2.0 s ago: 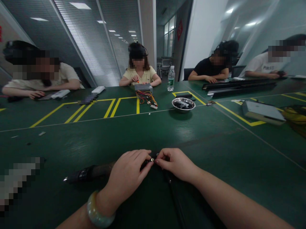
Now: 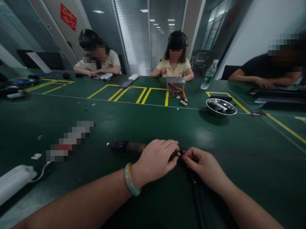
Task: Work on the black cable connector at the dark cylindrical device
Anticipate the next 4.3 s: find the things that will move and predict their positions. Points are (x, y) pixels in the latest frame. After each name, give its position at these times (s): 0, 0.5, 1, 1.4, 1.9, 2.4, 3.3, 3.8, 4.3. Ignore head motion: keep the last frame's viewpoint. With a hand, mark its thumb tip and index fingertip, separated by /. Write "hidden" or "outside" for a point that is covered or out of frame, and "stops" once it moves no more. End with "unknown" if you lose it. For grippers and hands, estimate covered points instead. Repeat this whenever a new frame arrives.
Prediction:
black cable connector with metal tip: (180, 153) (180, 154) (180, 154) (180, 154) (180, 153) (181, 157) (183, 161) (182, 157) (182, 157)
left hand: (177, 158)/(179, 153) (177, 158)/(177, 154) (178, 158)/(177, 153) (177, 157)/(177, 155) (178, 158)/(178, 154) (182, 162)/(179, 156) (181, 166)/(179, 162) (178, 161)/(182, 155) (177, 160)/(182, 155)

